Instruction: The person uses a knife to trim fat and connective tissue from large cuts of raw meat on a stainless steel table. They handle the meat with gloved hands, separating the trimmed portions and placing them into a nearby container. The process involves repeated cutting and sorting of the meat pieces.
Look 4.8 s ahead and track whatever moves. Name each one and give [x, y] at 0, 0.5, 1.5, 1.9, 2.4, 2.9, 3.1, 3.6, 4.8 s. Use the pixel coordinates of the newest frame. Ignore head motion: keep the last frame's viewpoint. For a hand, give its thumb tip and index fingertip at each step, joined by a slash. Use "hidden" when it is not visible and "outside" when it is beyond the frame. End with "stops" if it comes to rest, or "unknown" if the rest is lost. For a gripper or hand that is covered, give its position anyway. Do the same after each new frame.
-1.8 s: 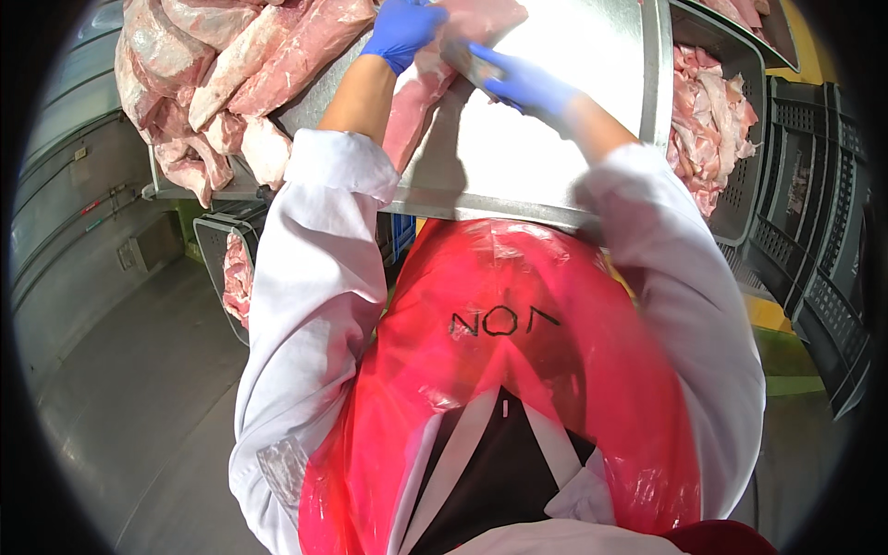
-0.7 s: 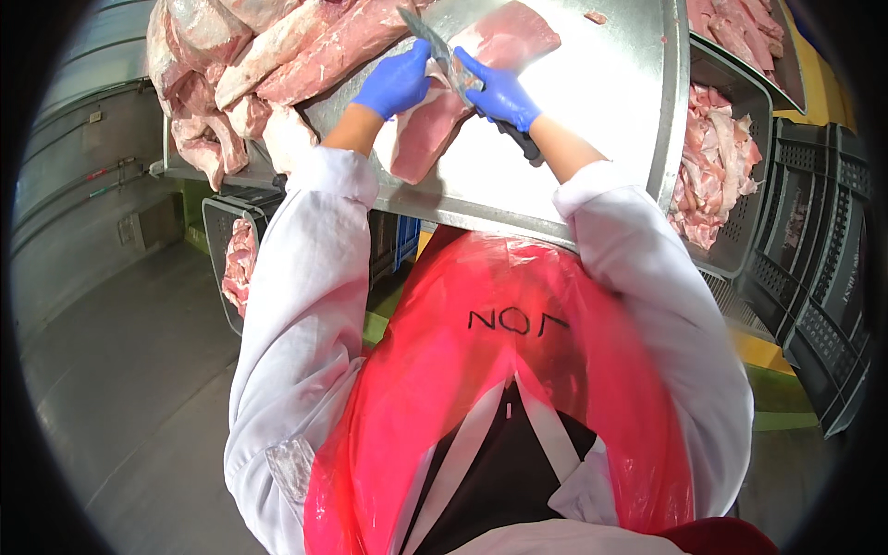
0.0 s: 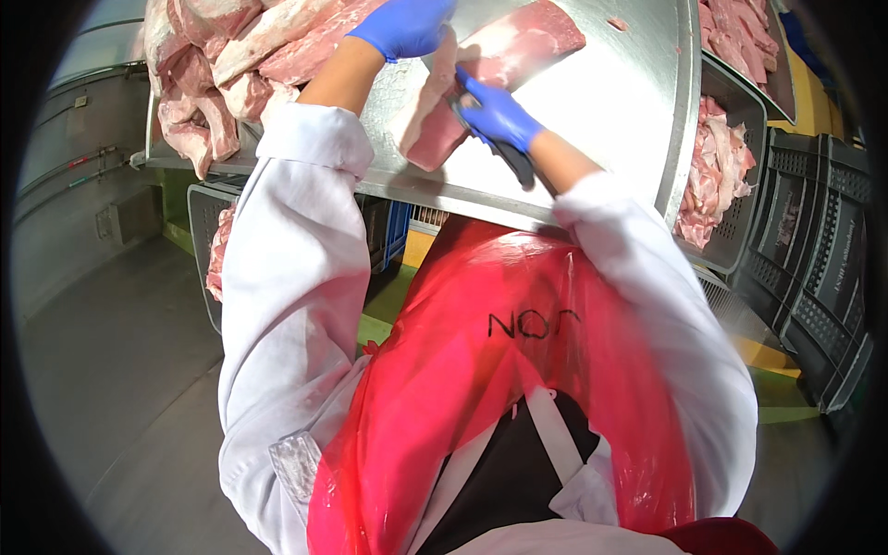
black-handled butcher knife: [479, 125] [468, 166] [380, 163] [502, 140] [640, 132] [420, 80] [479, 141] [482, 100] [448, 137]
short pork loin: [488, 76] [488, 76] [488, 76] [491, 70] [493, 63] [479, 71] [479, 71] [475, 70] [467, 76]
strip of pork fat: [436, 80] [393, 85] [755, 80] hidden hidden hidden hidden hidden hidden
left hand: [438, 27]/[442, 15] [388, 26]/[397, 10] unknown
right hand: [470, 114]/[462, 81] [472, 163]/[457, 123] [433, 176]/[399, 141] [499, 155]/[489, 116] [630, 173]/[646, 133] [455, 97]/[423, 67] [498, 153]/[471, 114] [502, 129]/[487, 80] [478, 149]/[446, 119]

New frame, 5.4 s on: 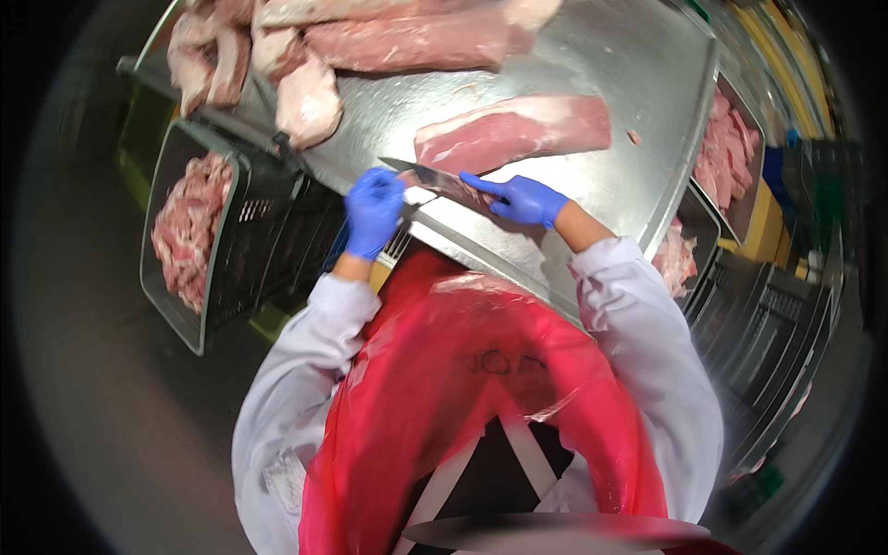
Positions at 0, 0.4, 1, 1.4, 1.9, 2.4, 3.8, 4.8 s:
black-handled butcher knife: [461, 191] [590, 138] [575, 134] [557, 174] [605, 211] [554, 186] [476, 195] [547, 118]
short pork loin: [511, 135] [511, 135] [520, 131] [524, 129] [559, 140] [545, 139] [513, 146] [513, 146]
small meat trimming: [409, 180] [185, 216] hidden hidden hidden hidden hidden hidden
thin pink meat strip: hidden hidden hidden hidden hidden [547, 108] [475, 103] [194, 219]
left hand: [394, 180]/[391, 180] [193, 217]/[181, 211] [487, 166]/[486, 120] [487, 165]/[488, 123] [560, 122]/[543, 108] [555, 113]/[536, 108] [529, 45]/[532, 43] [363, 148]/[330, 113]
right hand: [501, 207]/[473, 182] [586, 163]/[598, 129] [574, 137]/[586, 114] [557, 182]/[575, 152] [600, 199]/[631, 180] [557, 183]/[564, 151] [481, 208]/[488, 168] [547, 130]/[563, 95]

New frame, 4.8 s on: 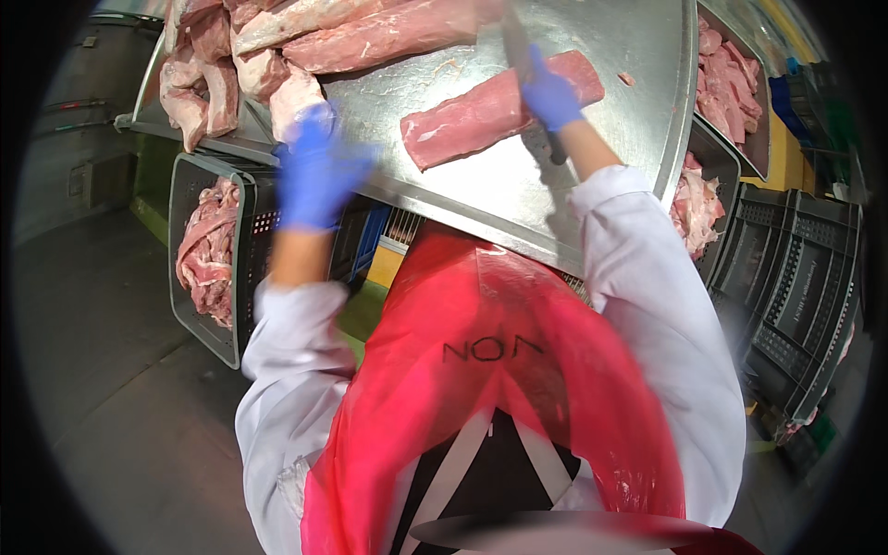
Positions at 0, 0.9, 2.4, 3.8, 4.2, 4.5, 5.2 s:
black-handled butcher knife: [527, 76] [543, 216] [646, 271] [664, 278] [665, 203] [639, 135] [613, 104]
long pork loin with fat cap: [386, 36] [386, 36] [393, 41] [571, 98] [555, 87] [563, 102] [546, 92]
left hand: [350, 145]/[312, 120] [450, 80]/[461, 64] [442, 73]/[439, 24] [553, 124]/[552, 70] [558, 100]/[535, 58] [579, 83]/[560, 31] [570, 47]/[556, 4]
right hand: [530, 87]/[537, 51] [560, 239]/[557, 194] [639, 278]/[665, 252] [636, 301]/[675, 286] [643, 221]/[683, 198] [627, 153]/[657, 129] [605, 104]/[631, 90]

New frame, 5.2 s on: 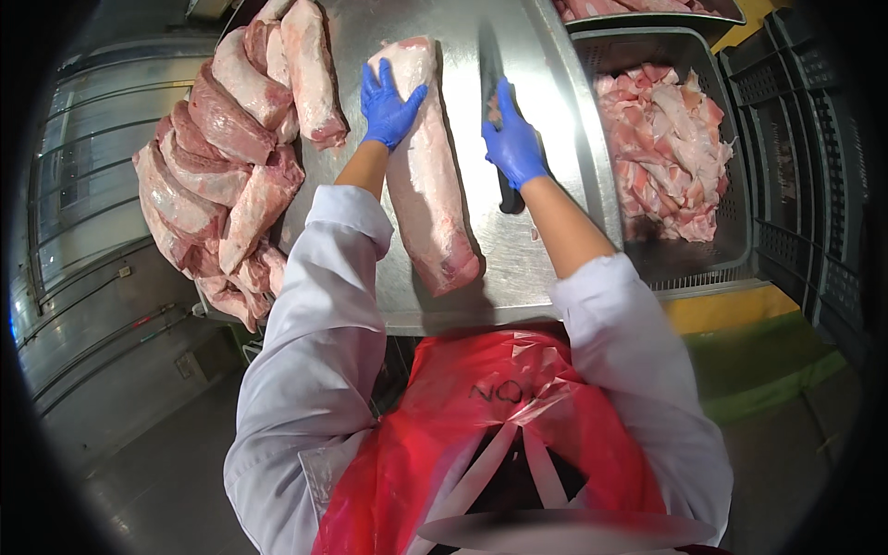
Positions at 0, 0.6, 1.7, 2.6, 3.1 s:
black-handled butcher knife: [495, 114] [457, 89] [464, 126] [635, 313] [607, 218]
long pork loin with fat cap: [423, 166] [428, 172] [442, 175] [405, 166] [420, 194]
long ragged meat strip: hidden hidden hidden [444, 84] [419, 107]
left hand: [421, 91]/[376, 65] [421, 92]/[404, 59] [434, 143]/[415, 101] [400, 130]/[390, 109] [398, 115]/[398, 104]
right hand: [487, 123]/[503, 80] [447, 80]/[447, 41] [458, 136]/[459, 93] [626, 351]/[656, 298] [599, 234]/[612, 177]

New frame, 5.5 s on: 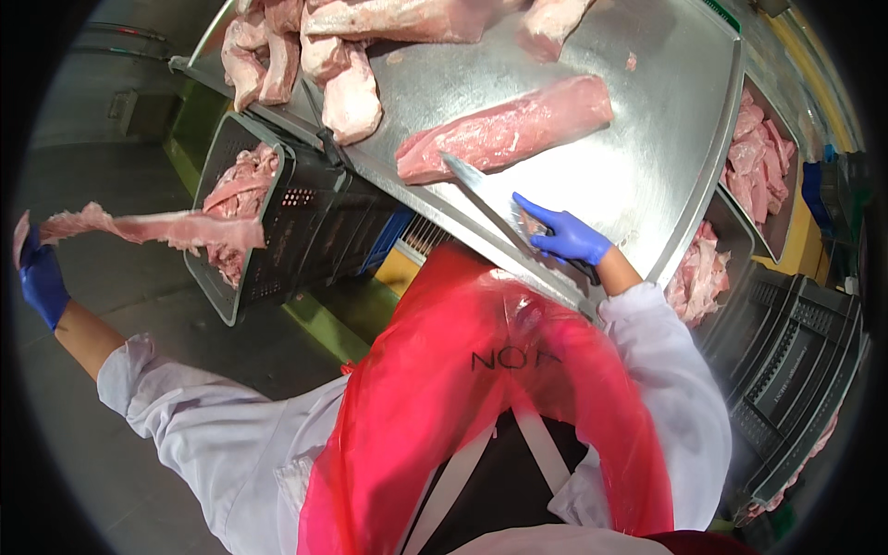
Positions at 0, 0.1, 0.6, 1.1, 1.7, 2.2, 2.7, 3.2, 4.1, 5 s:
black-handled butcher knife: [516, 216] [537, 212] [587, 226] [614, 285] [653, 290] [632, 228] [626, 216] [672, 256] [596, 226] [550, 172]
long pork loin with fat cap: [505, 130] [505, 130] [513, 123] [530, 129] [581, 157] [573, 159] [564, 153] [566, 153] [569, 153] [574, 150]
strip of pork fat and membrane: hidden hidden hidden hidden hidden hidden hidden hidden [610, 147] [593, 120]
left hand: [40, 230]/[40, 216] [54, 224]/[54, 212] [457, 163]/[452, 119] [508, 164]/[515, 180] [560, 170]/[577, 139] [562, 175]/[571, 140] [570, 178]/[574, 141] [643, 192]/[630, 169] [635, 136]/[630, 137] [642, 85]/[641, 94]
right hand: [537, 240]/[515, 197] [555, 239]/[542, 193] [588, 255]/[603, 212] [598, 315]/[626, 284] [635, 299]/[671, 283] [618, 239]/[653, 220] [610, 232]/[643, 212] [648, 269]/[682, 254] [594, 227]/[614, 190] [545, 179]/[569, 142]

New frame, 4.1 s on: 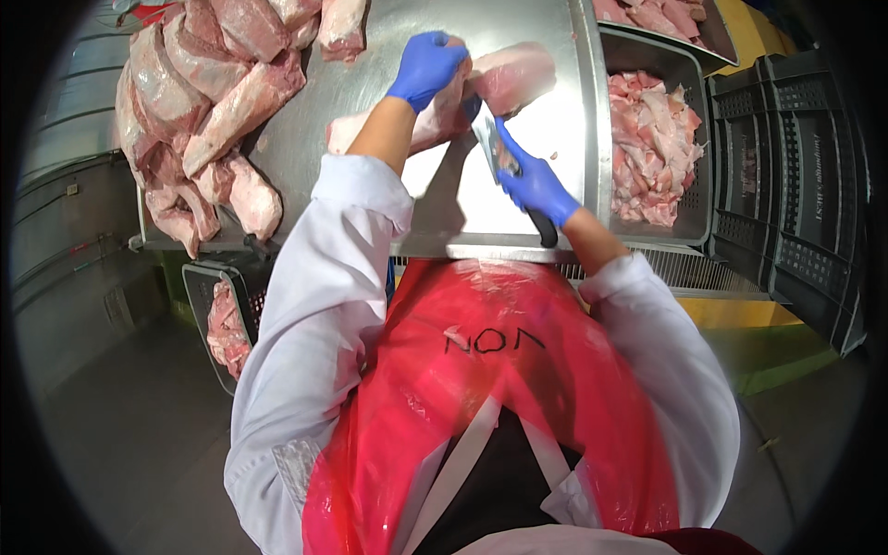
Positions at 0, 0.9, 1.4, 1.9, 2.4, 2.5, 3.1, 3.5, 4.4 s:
black-handled butcher knife: [499, 158] [423, 143] [364, 129] [369, 156] [347, 115] [339, 140] [565, 72] [557, 113] [536, 77]
long pork loin with fat cap: [444, 108] [453, 100] [453, 100] [453, 100] [453, 100] [453, 100] [440, 106] [449, 113] [473, 127]
strip of pork fat and membrane: [452, 80] [381, 85] [326, 140] [279, 152] [263, 85] outside hidden hidden hidden
left hand: [466, 52]/[465, 56] [392, 15]/[395, 23] [355, 39]/[360, 45] [309, 47]/[295, 61] unknown
right hand: [496, 162]/[494, 113] [422, 153]/[421, 104] [393, 190]/[384, 158] [372, 178]/[377, 163] [410, 181]/[410, 163] [421, 176]/[421, 157] [555, 76]/[579, 41] [546, 112]/[563, 74] [526, 89]/[549, 54]

